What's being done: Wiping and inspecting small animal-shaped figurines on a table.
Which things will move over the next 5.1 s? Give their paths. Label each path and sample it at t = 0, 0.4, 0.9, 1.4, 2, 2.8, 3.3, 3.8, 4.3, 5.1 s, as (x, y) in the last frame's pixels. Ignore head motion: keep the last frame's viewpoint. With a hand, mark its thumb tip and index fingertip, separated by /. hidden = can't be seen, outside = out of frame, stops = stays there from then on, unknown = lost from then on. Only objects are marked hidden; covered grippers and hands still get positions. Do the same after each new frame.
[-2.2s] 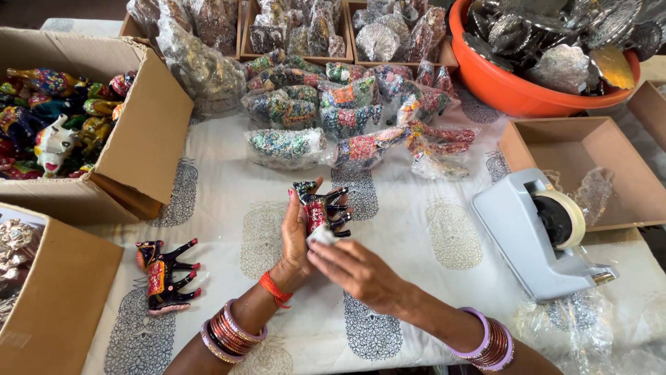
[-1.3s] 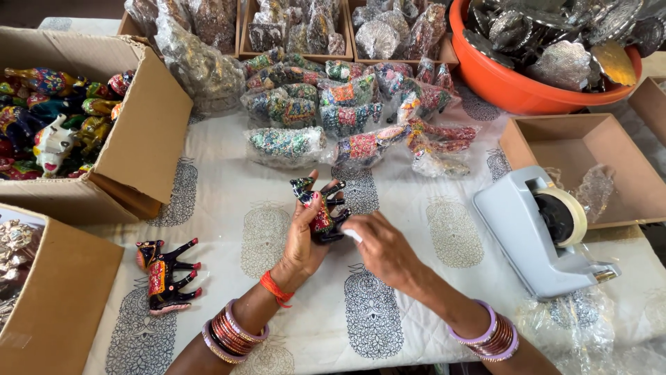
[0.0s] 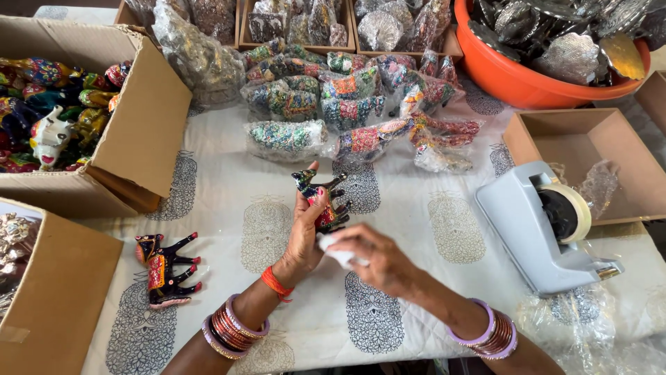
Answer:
small white wiping cloth: (338, 251) (356, 215) (337, 235) (358, 226) (349, 216) (339, 236) (341, 239) (343, 241) (351, 228) (346, 230)
left hand: (324, 193)/(315, 166) (314, 188)/(314, 171) (318, 192)/(312, 180) (321, 195)/(314, 181) (321, 193)/(311, 176) (296, 184)/(318, 198) (301, 190)/(327, 206) (306, 187)/(333, 208) (300, 186)/(323, 202) (314, 199)/(336, 181)
right hand: (343, 268)/(329, 256) (368, 227)/(357, 211) (346, 252)/(335, 242) (359, 233)/(352, 220) (359, 230)/(351, 222) (345, 245)/(333, 230) (345, 244)/(338, 231) (349, 246)/(343, 234) (353, 236)/(347, 224) (352, 240)/(345, 226)

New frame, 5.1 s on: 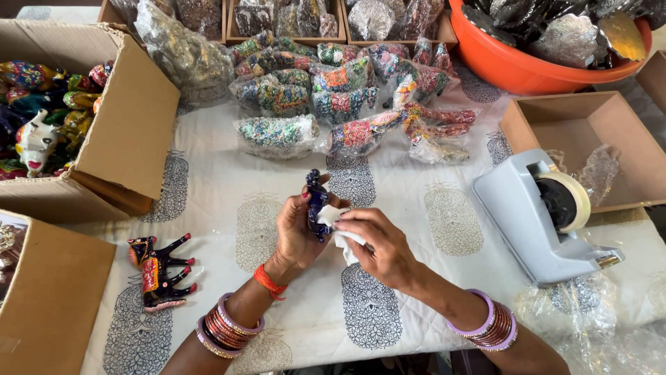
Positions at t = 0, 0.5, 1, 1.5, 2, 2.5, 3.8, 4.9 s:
dark painted horse figurine: (317, 205) (312, 206) (318, 213) (330, 221) (326, 213) (329, 215) stops
small white wiping cloth: (339, 227) (343, 221) (353, 215) (348, 210) (346, 226) (339, 235) (358, 218) (355, 223)
left hand: (306, 196)/(329, 176) (299, 186)/(332, 176) (308, 194)/(326, 185) (326, 196)/(340, 188) (327, 190)/(336, 182) (328, 191)/(339, 183) (328, 195)/(341, 188) (329, 192)/(341, 190)
right hand: (346, 237)/(338, 223) (348, 229)/(339, 215) (351, 224)/(342, 208) (359, 221)/(349, 209) (359, 227)/(346, 221) (353, 233)/(346, 224) (360, 217)/(361, 205) (353, 222)/(353, 212)

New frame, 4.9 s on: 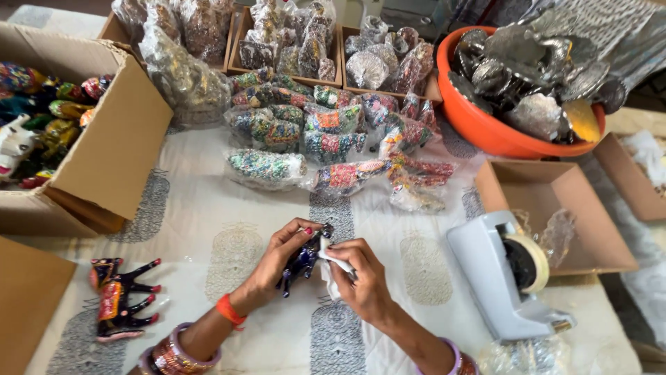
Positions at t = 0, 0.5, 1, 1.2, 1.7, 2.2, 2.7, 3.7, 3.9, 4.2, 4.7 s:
dark painted horse figurine: (305, 257) (303, 253) (305, 254) (307, 255) (309, 259) (304, 260) (304, 263) (289, 263) (287, 243) (297, 254) (295, 251)
small white wiping cloth: (331, 266) (327, 259) (330, 253) (342, 247) (337, 231) (325, 237) (328, 235) (320, 246) (288, 273) (329, 235) (320, 234)
left hand: (308, 231)/(320, 229) (303, 227)/(318, 227) (303, 227)/(318, 227) (304, 229)/(319, 227) (311, 238)/(320, 232) (308, 235)/(317, 232) (309, 237)/(313, 239) (300, 228)/(309, 248) (287, 221)/(300, 236) (296, 224)/(307, 236) (280, 220)/(311, 225)
right hand: (329, 264)/(330, 255) (333, 263)/(334, 255) (332, 256)/(335, 247) (341, 244)/(341, 235) (355, 238)/(341, 223) (339, 253)/(325, 239) (335, 256)/(321, 245) (337, 262)/(328, 243) (306, 286)/(288, 272) (338, 251)/(328, 234) (330, 252)/(314, 229)

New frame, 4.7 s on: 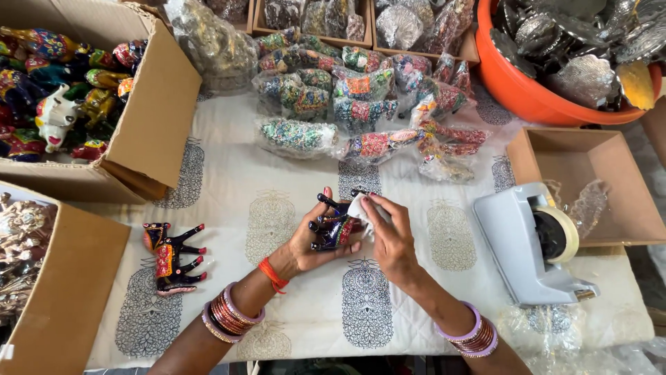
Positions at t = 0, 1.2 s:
dark painted horse figurine: (335, 226) (334, 212)
small white wiping cloth: (361, 213) (330, 247)
right hand: (369, 229)/(357, 208) (345, 257)/(326, 243)

